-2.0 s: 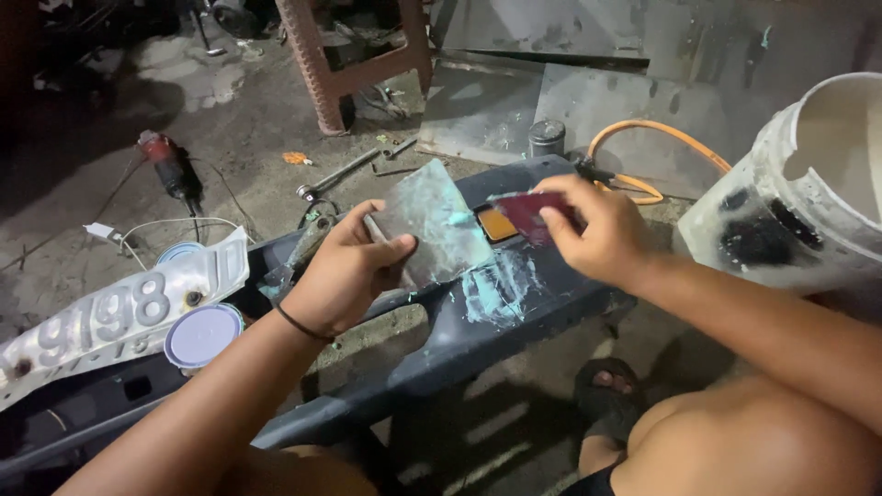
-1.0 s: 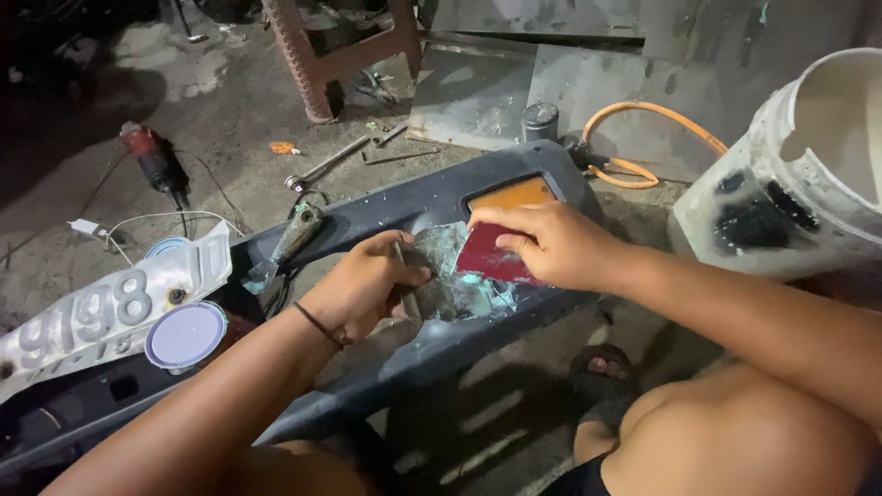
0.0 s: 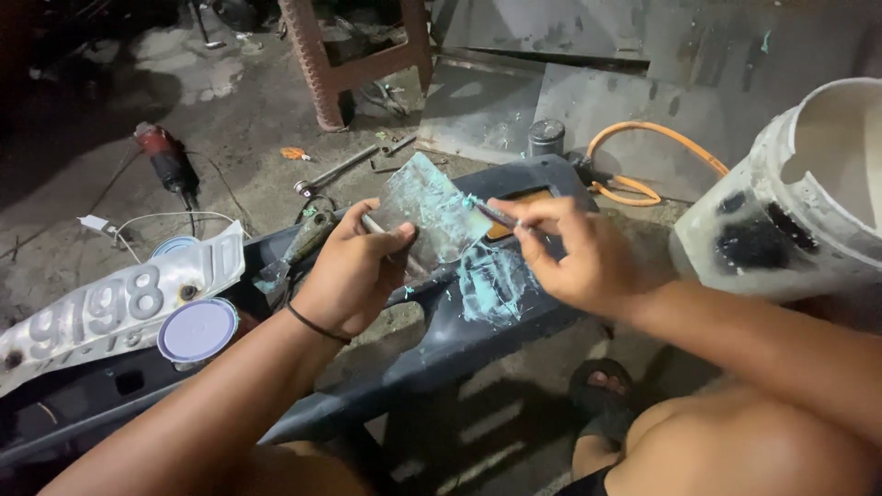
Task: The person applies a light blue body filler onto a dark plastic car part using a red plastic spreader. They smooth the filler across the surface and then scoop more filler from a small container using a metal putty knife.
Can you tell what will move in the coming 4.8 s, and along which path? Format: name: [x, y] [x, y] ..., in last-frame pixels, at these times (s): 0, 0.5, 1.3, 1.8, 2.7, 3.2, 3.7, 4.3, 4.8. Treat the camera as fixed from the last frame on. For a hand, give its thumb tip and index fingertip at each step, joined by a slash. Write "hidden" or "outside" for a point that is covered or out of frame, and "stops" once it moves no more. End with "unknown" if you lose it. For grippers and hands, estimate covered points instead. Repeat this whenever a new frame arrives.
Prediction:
flat metal scraper blade: [429, 216] [424, 208] [439, 264] [412, 223] [418, 240] [440, 262] [416, 237] [421, 220] [421, 215]
red plastic spreader: [503, 219] [507, 224] [498, 245] [498, 222] [526, 199] [494, 242] [494, 233] [488, 233] [505, 227]
left hand: [411, 227]/[396, 204] [403, 217]/[393, 195] [430, 268]/[420, 244] [397, 228]/[385, 212] [409, 246]/[399, 220] [427, 259]/[422, 244] [411, 239]/[394, 215] [397, 230]/[385, 208] [402, 228]/[397, 207]
right hand: [516, 230]/[520, 218] [520, 238]/[520, 221] [505, 230]/[488, 213] [523, 217]/[515, 198] [541, 185]/[531, 162] [501, 224]/[490, 210] [507, 224]/[502, 203] [501, 244]/[500, 243] [526, 223]/[516, 201]

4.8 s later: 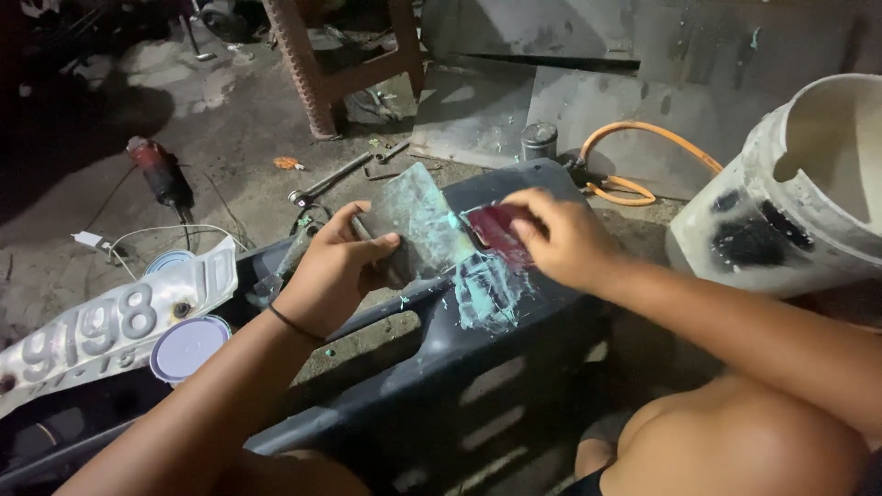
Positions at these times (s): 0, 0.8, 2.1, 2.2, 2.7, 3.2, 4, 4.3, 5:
flat metal scraper blade: [413, 225] [424, 270] [408, 259] [408, 259] [408, 262] [404, 261] [413, 255] stops
red plastic spreader: [499, 233] [487, 267] [495, 272] [490, 252] [480, 269] [495, 280] [509, 273] [508, 306] [488, 274]
left hand: [394, 238]/[389, 217] [414, 270]/[406, 252] [391, 264]/[391, 245] [398, 265]/[394, 245] [395, 270]/[392, 252] [392, 268]/[394, 252] [398, 262]/[398, 245] stops
right hand: [519, 229]/[508, 207] [494, 251]/[470, 234] [514, 270]/[491, 268] [510, 251]/[490, 243] [506, 251]/[475, 259] [523, 276]/[495, 287] [514, 297]/[499, 291] [535, 320]/[502, 311] [510, 270]/[500, 275]

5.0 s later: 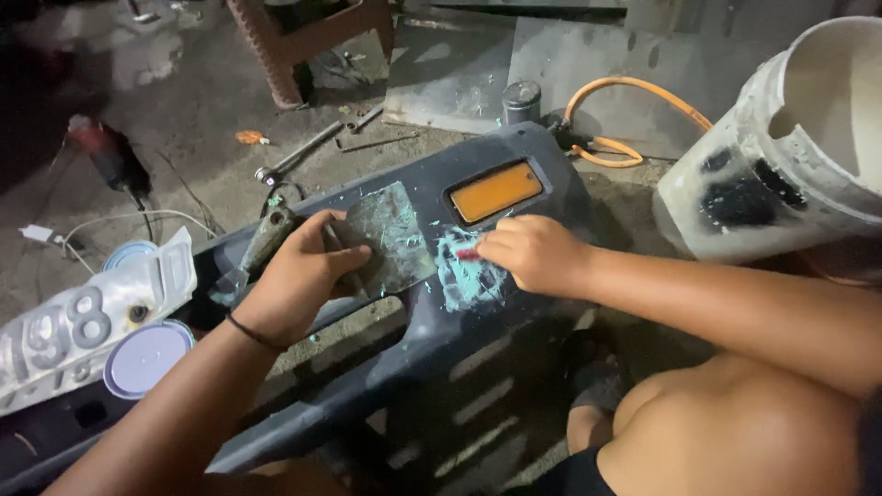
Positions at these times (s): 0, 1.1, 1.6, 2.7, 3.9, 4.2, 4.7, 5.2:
red plastic spreader: [470, 254] [510, 279] [461, 258] [467, 261] [475, 270] [458, 263] [491, 298] [465, 253]
left hand: [369, 248]/[370, 235] [372, 243]/[369, 223] [373, 248]/[373, 229] [388, 250]/[384, 227] stops
right hand: [494, 248]/[483, 253] [526, 271]/[506, 282] [487, 255]/[472, 257] [493, 259]/[476, 262] [500, 266]/[485, 270] [479, 264]/[471, 263] [508, 300]/[490, 300] [489, 247]/[470, 253]

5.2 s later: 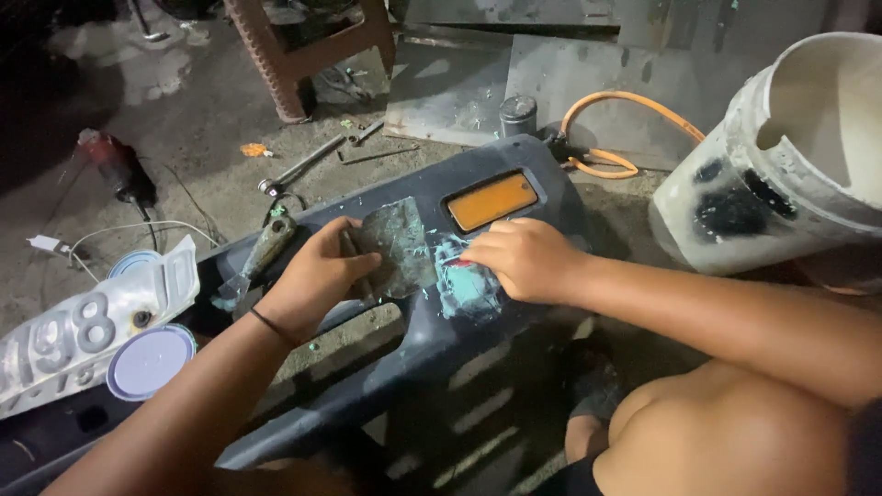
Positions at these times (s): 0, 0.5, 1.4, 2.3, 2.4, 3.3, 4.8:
flat metal scraper blade: [390, 251] [397, 247] [395, 208] [391, 189] [397, 186] [438, 264] [422, 267]
red plastic spreader: [464, 260] [479, 296] [460, 200] [467, 217] [471, 239] [536, 231] [524, 220]
left hand: [384, 256]/[376, 231] [387, 253]/[379, 229] [383, 218]/[358, 201] [371, 206]/[362, 184] [375, 206]/[363, 178] [410, 269]/[408, 250] [404, 269]/[404, 255]
right hand: [488, 255]/[470, 260] [491, 296]/[482, 298] [478, 219]/[459, 192] [475, 237]/[458, 229] [470, 248]/[457, 244] [531, 199]/[501, 182] [521, 205]/[508, 172]

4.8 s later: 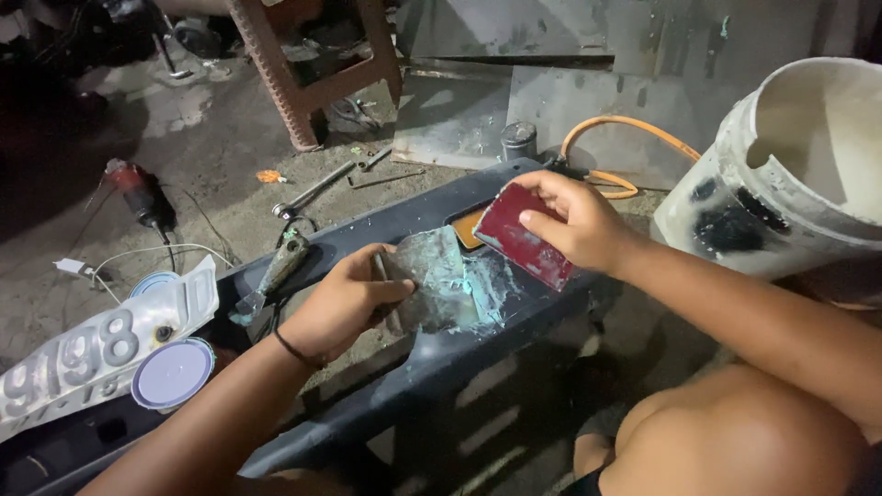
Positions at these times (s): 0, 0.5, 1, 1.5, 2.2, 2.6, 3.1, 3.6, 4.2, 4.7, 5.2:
flat metal scraper blade: [427, 282] [422, 281] [417, 280] [397, 246] [387, 242] [391, 256] [394, 254] [391, 253] [391, 254] [399, 248] [389, 253]
red plastic spreader: [524, 237] [484, 244] [468, 258] [479, 277] [481, 329] [472, 274] [467, 292] [490, 313] [468, 275] [467, 303] [498, 319]
left hand: [411, 285]/[411, 272] [408, 284]/[408, 269] [408, 279]/[402, 266] [393, 253]/[380, 233] [378, 253]/[371, 227] [378, 266]/[373, 241] [378, 262]/[380, 245] [375, 261]/[374, 240] [374, 262]/[373, 242] [383, 254]/[381, 237] [374, 263]/[374, 241]
right hand: [520, 223]/[507, 193] [483, 229]/[472, 203] [466, 246]/[453, 225] [476, 265]/[460, 250] [501, 330]/[491, 330] [495, 271]/[484, 272] [486, 283]/[479, 285] [494, 307]/[492, 306] [495, 266]/[472, 276] [468, 296]/[475, 300] [507, 311]/[517, 315]

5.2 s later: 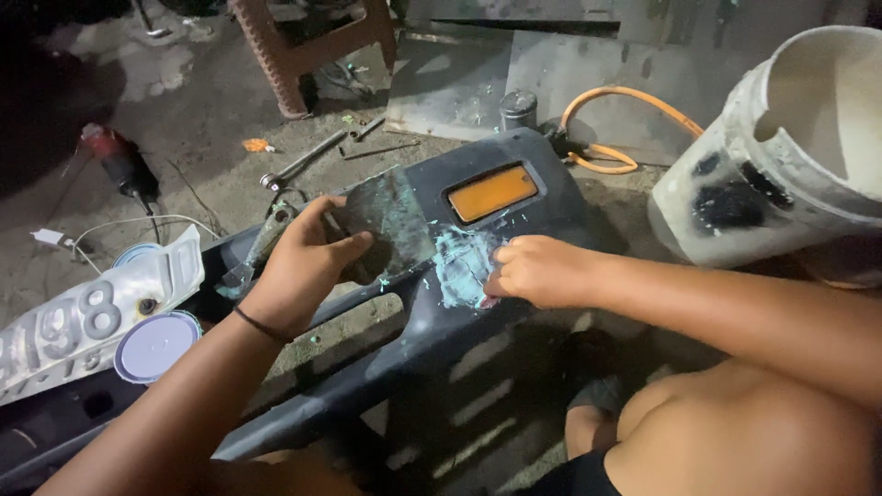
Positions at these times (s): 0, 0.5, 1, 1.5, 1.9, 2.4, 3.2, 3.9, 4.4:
flat metal scraper blade: [382, 225] [381, 227] [400, 221] [387, 229] [378, 231] [393, 228] [394, 226] stops
red plastic spreader: [493, 293] [470, 249] [494, 293] [485, 226] [463, 253] [475, 292] [460, 252] [471, 305] [490, 220]
left hand: [366, 234]/[366, 211] [364, 234]/[362, 213] [384, 231]/[385, 211] [373, 236]/[369, 213] [359, 241]/[362, 223] [375, 240]/[378, 221] [377, 230]/[375, 214] [381, 226]/[379, 208] [381, 229]/[371, 205]
right hand: [503, 286]/[513, 289] [498, 248]/[479, 251] [503, 311]/[474, 299] [514, 225]/[485, 221] [491, 254]/[473, 254] [494, 295]/[483, 294] [485, 254]/[466, 252] [495, 298]/[476, 305] [494, 220]/[488, 185]

